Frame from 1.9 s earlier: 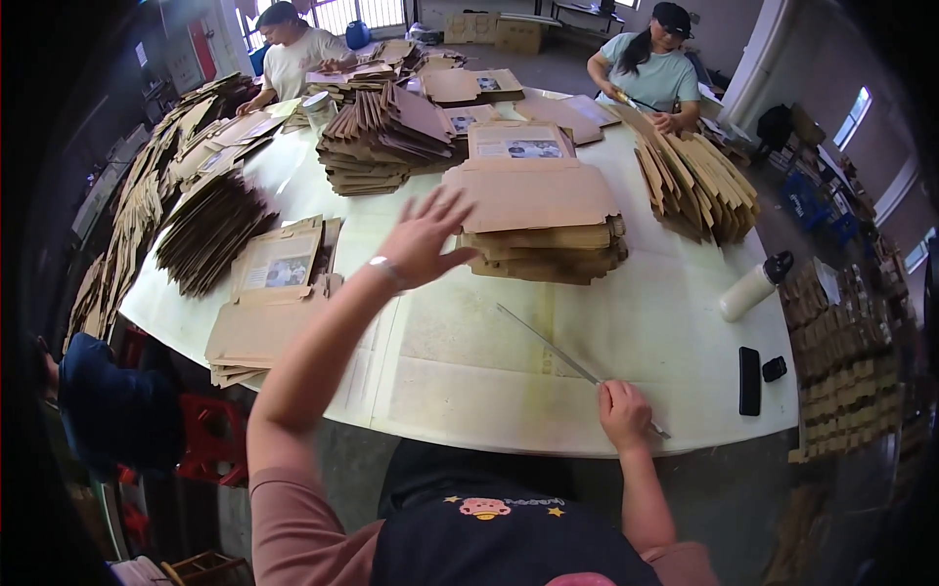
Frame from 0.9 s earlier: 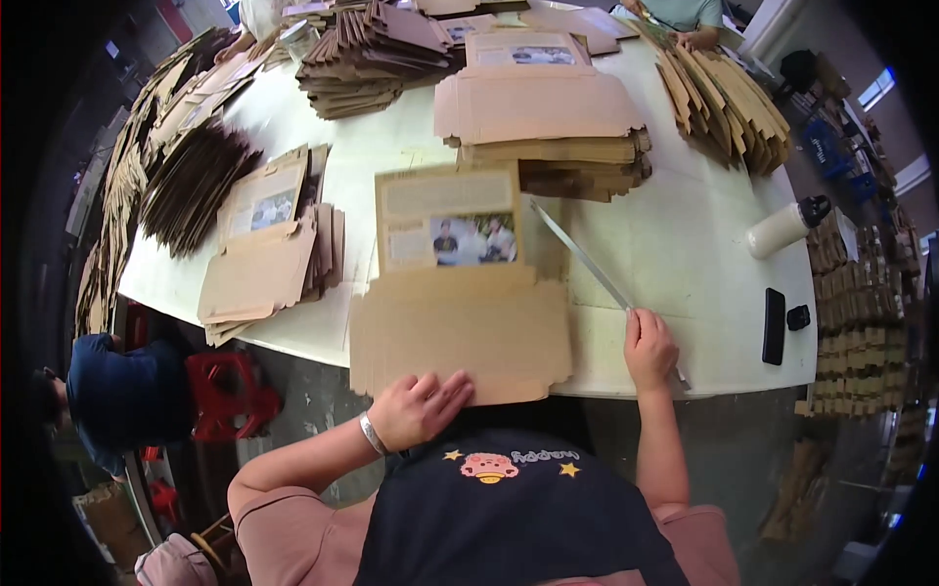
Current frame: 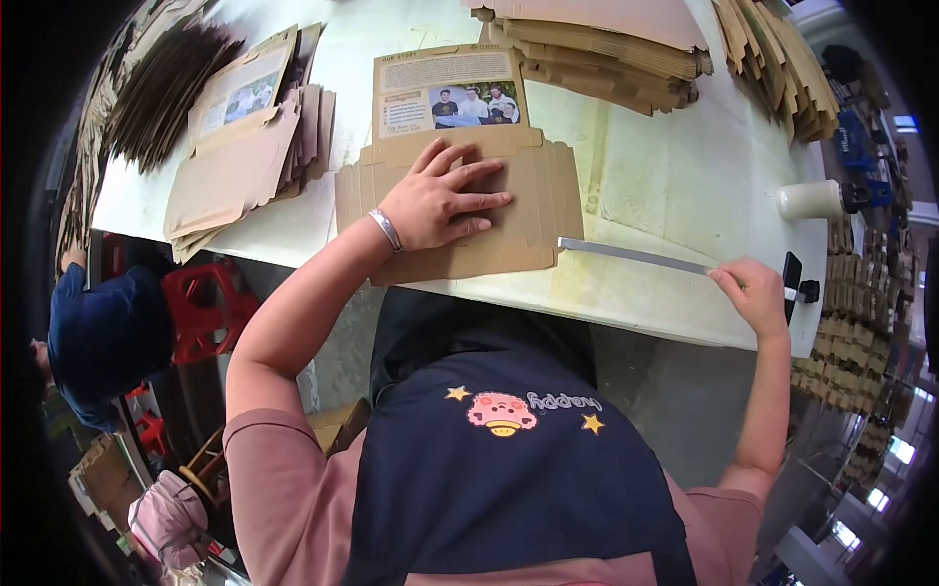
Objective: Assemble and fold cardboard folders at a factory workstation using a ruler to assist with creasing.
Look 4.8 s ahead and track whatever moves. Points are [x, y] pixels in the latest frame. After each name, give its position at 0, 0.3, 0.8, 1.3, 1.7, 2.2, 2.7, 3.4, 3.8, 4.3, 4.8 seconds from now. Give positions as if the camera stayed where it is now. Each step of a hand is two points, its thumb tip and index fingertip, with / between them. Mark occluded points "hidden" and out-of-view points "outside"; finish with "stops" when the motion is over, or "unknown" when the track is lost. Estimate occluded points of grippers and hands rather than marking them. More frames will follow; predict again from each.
metal ruler: [682, 265] [677, 260] [630, 257] [582, 256] [564, 285] [605, 279] [698, 299] [617, 249] [582, 240] stops
brown printed cardboard folder blank: [456, 166] [457, 163] [453, 164] [449, 166] [439, 182] [441, 176] [476, 227] [477, 222] [478, 225] [474, 229] [455, 272]
left hand: [484, 227]/[507, 199] [489, 224]/[511, 199] [489, 226]/[509, 200] [493, 224]/[509, 197] [511, 259]/[494, 208] [495, 253]/[499, 198] [490, 259]/[497, 173] [485, 259]/[502, 175] [483, 258]/[500, 175] [493, 231]/[502, 164] [395, 152]/[407, 196]
right hand: [714, 274]/[722, 273] [708, 263]/[715, 262] [670, 253]/[676, 247] [611, 260]/[622, 248] [594, 282]/[607, 288] [649, 282]/[659, 286] [735, 324]/[735, 305] [656, 270]/[663, 261] [612, 253]/[623, 258] [611, 260]/[618, 251] [600, 248]/[612, 242]

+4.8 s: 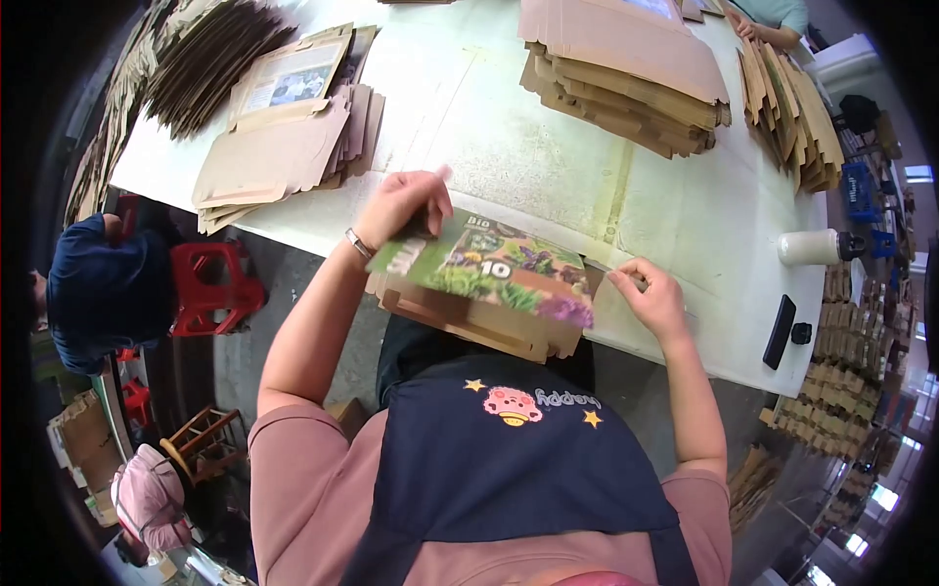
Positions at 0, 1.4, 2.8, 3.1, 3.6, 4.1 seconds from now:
metal ruler: [596, 265] [643, 254] [607, 243] [605, 239] [614, 235] [623, 230]
brown printed cardboard folder blank: [484, 281] [579, 154] [274, 125] stops
brown printed cardboard folder blank: [628, 32] [628, 32] [628, 32] [659, 21] [615, 110] [489, 209]
left hand: [442, 163]/[446, 206] [515, 301]/[563, 289] [476, 91]/[483, 44] [628, 96]/[636, 49] [496, 223]/[540, 203] [461, 326]/[486, 306]
right hand: [611, 277]/[622, 272] [653, 263]/[641, 277] [628, 270]/[634, 274] [627, 269]/[634, 271] [634, 268]/[640, 269] [644, 272]/[647, 272]

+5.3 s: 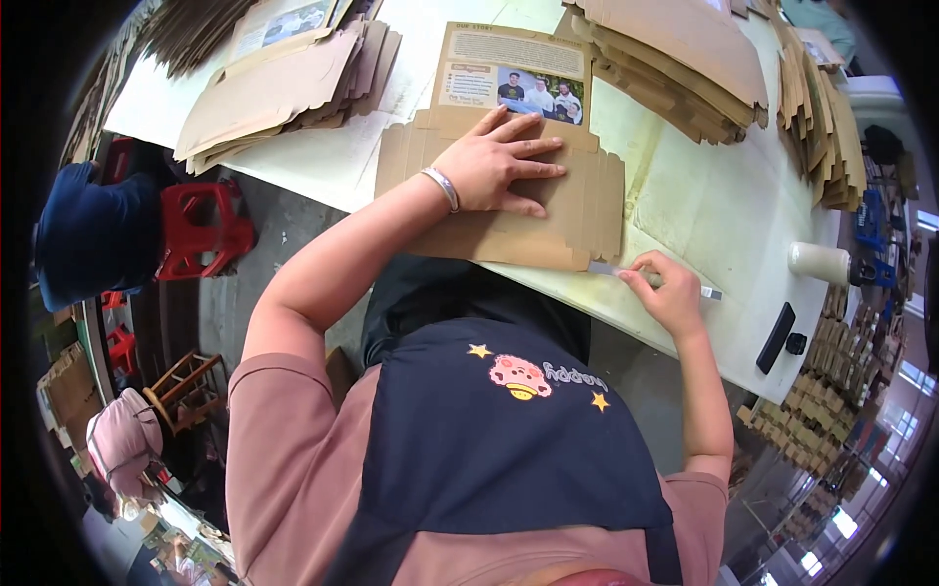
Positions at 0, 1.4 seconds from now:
metal ruler: [605, 270] [688, 294]
brown printed cardboard folder blank: [506, 149] [500, 201]
left hand: [539, 212]/[562, 170] [516, 245]/[535, 169]
right hand: [624, 277]/[639, 272] [727, 337]/[727, 320]

